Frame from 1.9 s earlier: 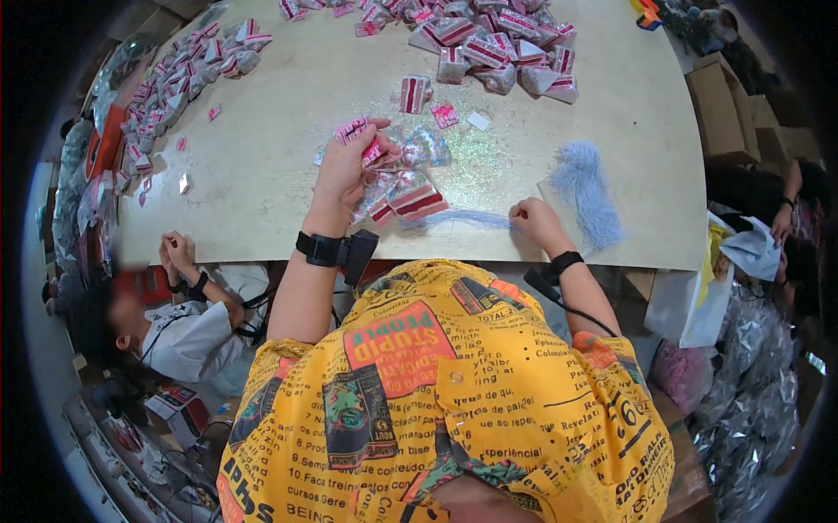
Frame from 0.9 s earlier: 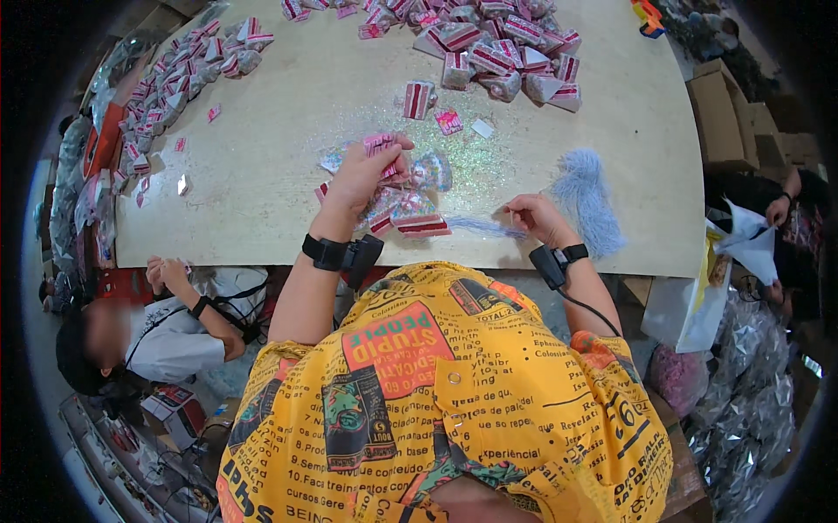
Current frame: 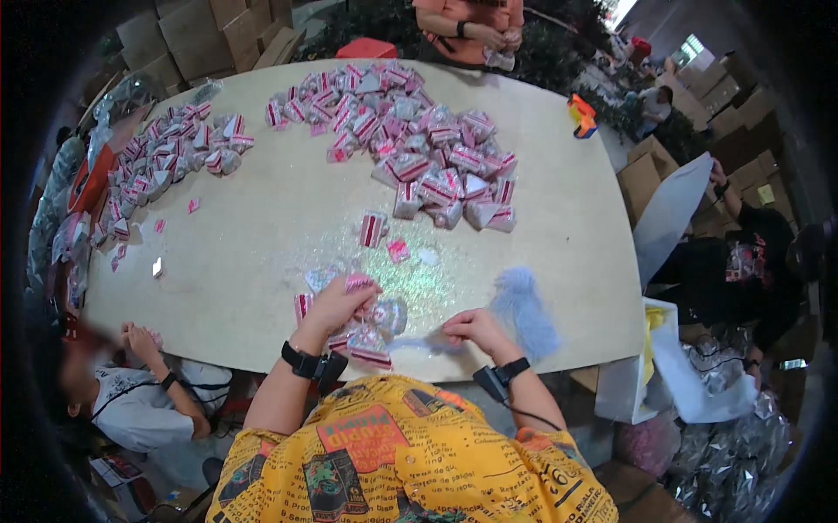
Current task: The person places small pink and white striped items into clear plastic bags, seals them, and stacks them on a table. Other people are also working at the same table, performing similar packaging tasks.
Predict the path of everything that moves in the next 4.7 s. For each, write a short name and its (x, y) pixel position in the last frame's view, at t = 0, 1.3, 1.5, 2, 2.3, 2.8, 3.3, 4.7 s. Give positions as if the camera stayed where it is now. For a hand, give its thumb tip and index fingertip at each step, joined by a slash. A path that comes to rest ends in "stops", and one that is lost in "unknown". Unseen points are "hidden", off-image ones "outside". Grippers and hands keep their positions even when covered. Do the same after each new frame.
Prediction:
bunch of wrapped cake-slice ornaments with pink tags: (359, 324) (381, 319) (382, 322) (383, 321) (383, 320) (384, 316) (385, 319) (394, 317)
thin light blue string: (436, 332) (397, 280) (398, 281) (398, 284) (397, 281) (395, 269) (389, 267) (390, 263)
left hand: (374, 292)/(378, 295) (394, 269)/(395, 273) (392, 267)/(394, 273) (391, 270)/(393, 276) (393, 271)/(394, 274) (382, 262)/(389, 263) (388, 263)/(395, 263) (398, 271)/(403, 268)
right hand: (447, 329)/(443, 328) (405, 281)/(400, 248) (407, 283)/(402, 247) (404, 286)/(398, 247) (401, 284)/(394, 246) (405, 272)/(408, 268) (397, 269)/(400, 265) (397, 262)/(400, 260)

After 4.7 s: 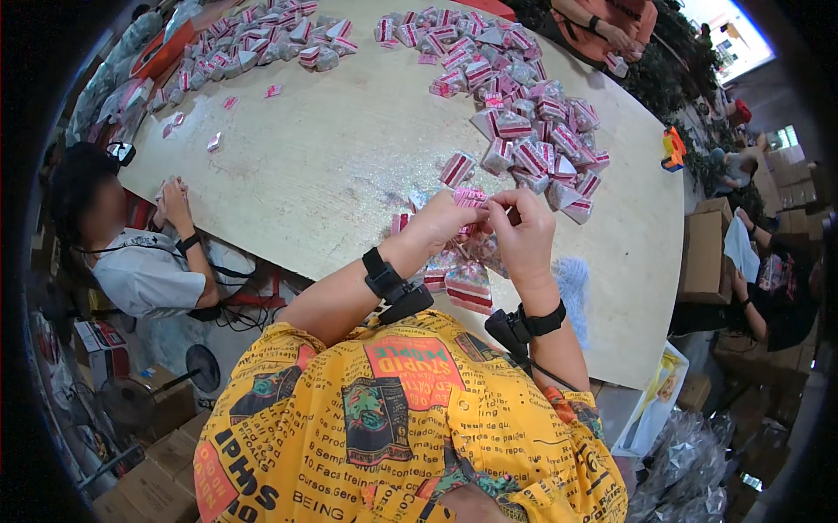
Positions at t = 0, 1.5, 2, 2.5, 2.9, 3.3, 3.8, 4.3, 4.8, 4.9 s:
bunch of wrapped cake-slice ornaments with pink tags: (462, 258) (441, 256) (437, 246) (416, 217) (414, 225) (419, 223) stops
thin light blue string: (488, 203) (485, 196) (468, 196) (446, 185) (437, 191) (436, 177) (457, 184) (449, 184) stops
left hand: (484, 215)/(489, 215) (475, 218)/(482, 224) (464, 199)/(473, 192) (428, 193)/(437, 190) (414, 184)/(414, 189) (432, 173)/(433, 180) (435, 179)/(435, 185) (441, 182)/(440, 188) stops
right hand: (495, 205)/(498, 204) (491, 191)/(487, 190) (475, 197)/(470, 202) (452, 174)/(453, 179) (453, 198)/(456, 200) (445, 185)/(447, 182) (485, 187)/(488, 184) (463, 191)/(462, 190) stops

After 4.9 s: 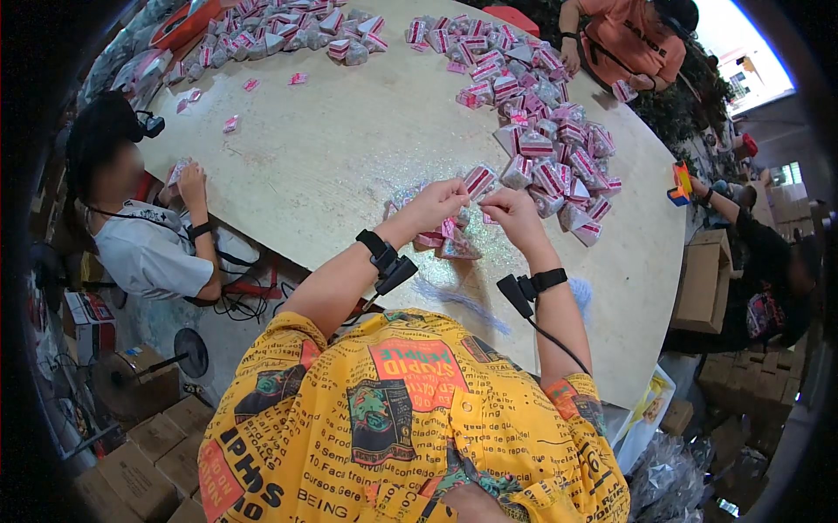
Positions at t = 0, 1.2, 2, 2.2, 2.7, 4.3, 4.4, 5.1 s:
bunch of wrapped cake-slice ornaments with pink tags: (444, 235) (439, 228) (431, 232) (432, 231) (427, 229) (417, 215) stops
thin light blue string: (474, 200) (460, 203) (451, 206) (454, 203) hidden hidden hidden hidden
left hand: (468, 199)/(467, 203) (455, 194)/(461, 200) (446, 206)/(444, 218) (449, 202)/(448, 212) (437, 214)/(434, 212) (482, 213)/(489, 208) (482, 213)/(489, 209) (493, 225)/(498, 226)
right hand: (487, 208)/(485, 204) (467, 211)/(460, 202) (455, 208)/(453, 203) (459, 204)/(460, 205) (498, 206)/(493, 207) (557, 193)/(562, 193) (561, 191)/(566, 192) (559, 199)/(564, 195)

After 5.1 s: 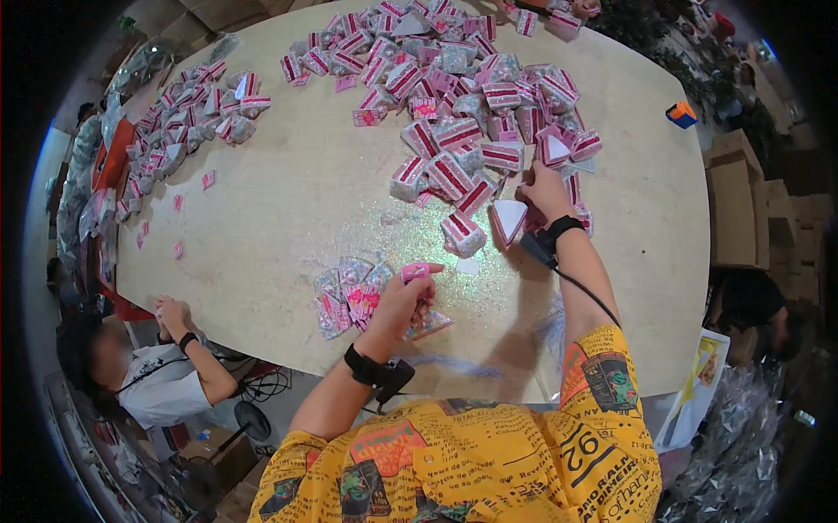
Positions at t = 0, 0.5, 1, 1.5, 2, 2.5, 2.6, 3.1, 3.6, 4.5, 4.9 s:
bunch of wrapped cake-slice ornaments with pink tags: (423, 306) (421, 278) (464, 310) (442, 284) (403, 258) (459, 268) (467, 269) (445, 282) (434, 296) (433, 305) (439, 294)
wrapped cake-slice ornament: (508, 221) (493, 234) (493, 234) (490, 233) (510, 209) (461, 301) (445, 325) hidden hidden hidden hidden
wrapped cake-slice ornament: (551, 148) (549, 170) (570, 191) (570, 191) (570, 191) (570, 191) (570, 191) (570, 191) (570, 191) (571, 187) (543, 218)
left hand: (429, 280)/(441, 271) (444, 274)/(437, 251) (469, 306)/(480, 298) (453, 298)/(468, 283) (426, 259)/(429, 239) (478, 233)/(479, 221) (470, 230)/(469, 218) (433, 231)/(466, 244) (428, 234)/(469, 254) (411, 259)/(445, 278) (453, 268)/(456, 272)
right hand: (527, 184)/(532, 176) (573, 180)/(576, 174) (538, 201)/(544, 192) (512, 187)/(508, 179) (563, 185)/(562, 180) (518, 229)/(515, 215) (524, 243)/(516, 214) (500, 291)/(500, 281) (459, 265)/(461, 252) (549, 214)/(554, 212) (566, 221)/(572, 220)

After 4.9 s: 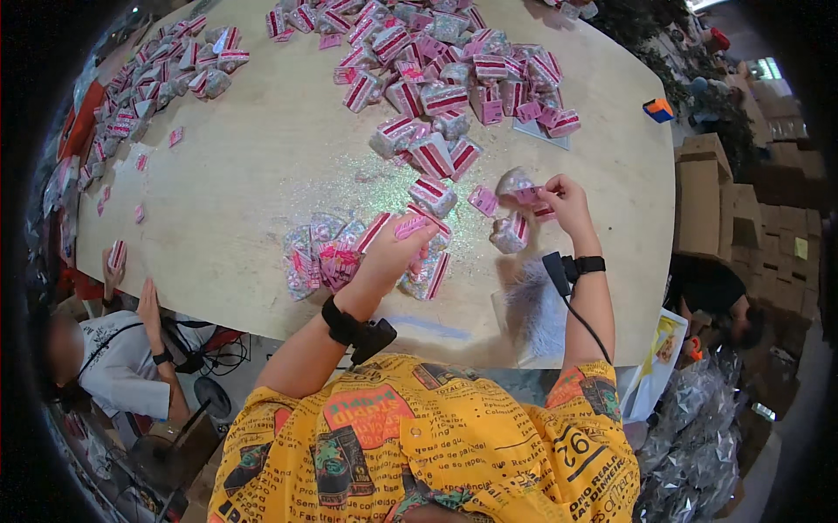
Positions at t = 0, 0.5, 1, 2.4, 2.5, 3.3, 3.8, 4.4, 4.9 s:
bunch of wrapped cake-slice ornaments with pink tags: (416, 251) (435, 242) (441, 250) (442, 245) (443, 245) (411, 247) (403, 255) (430, 278) (377, 349)
wrapped cake-slice ornament: (517, 187) (493, 223) hidden hidden hidden hidden hidden hidden hidden
wrapped cake-slice ornament: (509, 233) (509, 233) hidden hidden hidden hidden hidden (453, 315) (376, 392)
left hand: (433, 226)/(434, 231) (475, 232)/(475, 226) (453, 222)/(458, 219) (452, 247)/(472, 221) (452, 251)/(473, 225) (430, 254)/(429, 241) (407, 236)/(406, 227) (442, 264)/(445, 246) (381, 376)/(425, 300)
right hand: (541, 191)/(546, 191) (509, 218)/(513, 215) (496, 229)/(501, 211) (477, 242)/(477, 249) (476, 244)/(477, 251) (468, 224)/(468, 221) (482, 199)/(487, 194) (464, 268)/(463, 253) (415, 328)/(417, 322)

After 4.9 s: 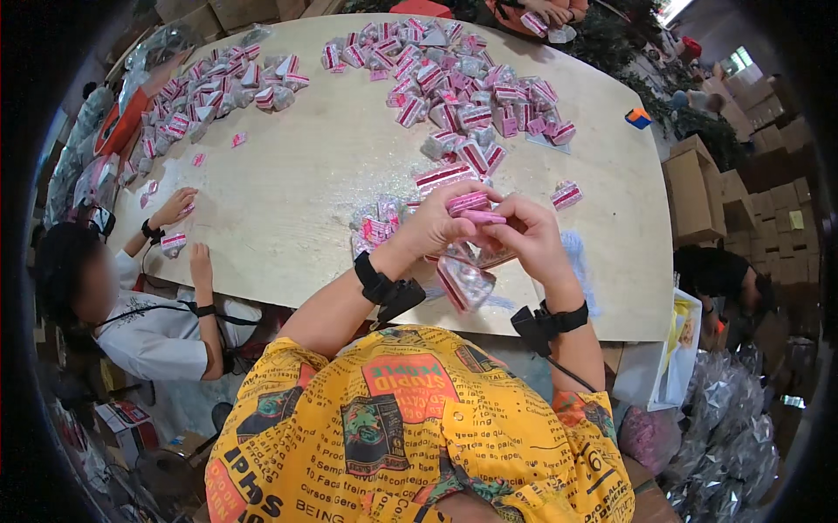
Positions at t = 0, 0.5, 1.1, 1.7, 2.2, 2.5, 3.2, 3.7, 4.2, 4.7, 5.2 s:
bunch of wrapped cake-slice ornaments with pink tags: (465, 242) (429, 265) (403, 267) (401, 268) (409, 272) (406, 270) (403, 267) (400, 267) (399, 259) (405, 261) (410, 263)
left hand: (482, 230)/(500, 198) (452, 208)/(466, 203) (422, 226)/(433, 213) (408, 230)/(421, 219) (416, 230)/(429, 223) (412, 216)/(421, 219) (395, 174)/(423, 222) (395, 173)/(420, 222) (419, 230)/(427, 227) (427, 232)/(432, 226) (415, 219)/(424, 223)
right hand: (491, 228)/(492, 225) (447, 229)/(442, 179) (408, 241)/(404, 200) (405, 212)/(402, 194) (407, 207)/(407, 200) (416, 211)/(413, 196) (424, 216)/(411, 206) (411, 220)/(409, 206) (413, 208)/(414, 199) (417, 204)/(421, 196) (457, 194)/(457, 184)

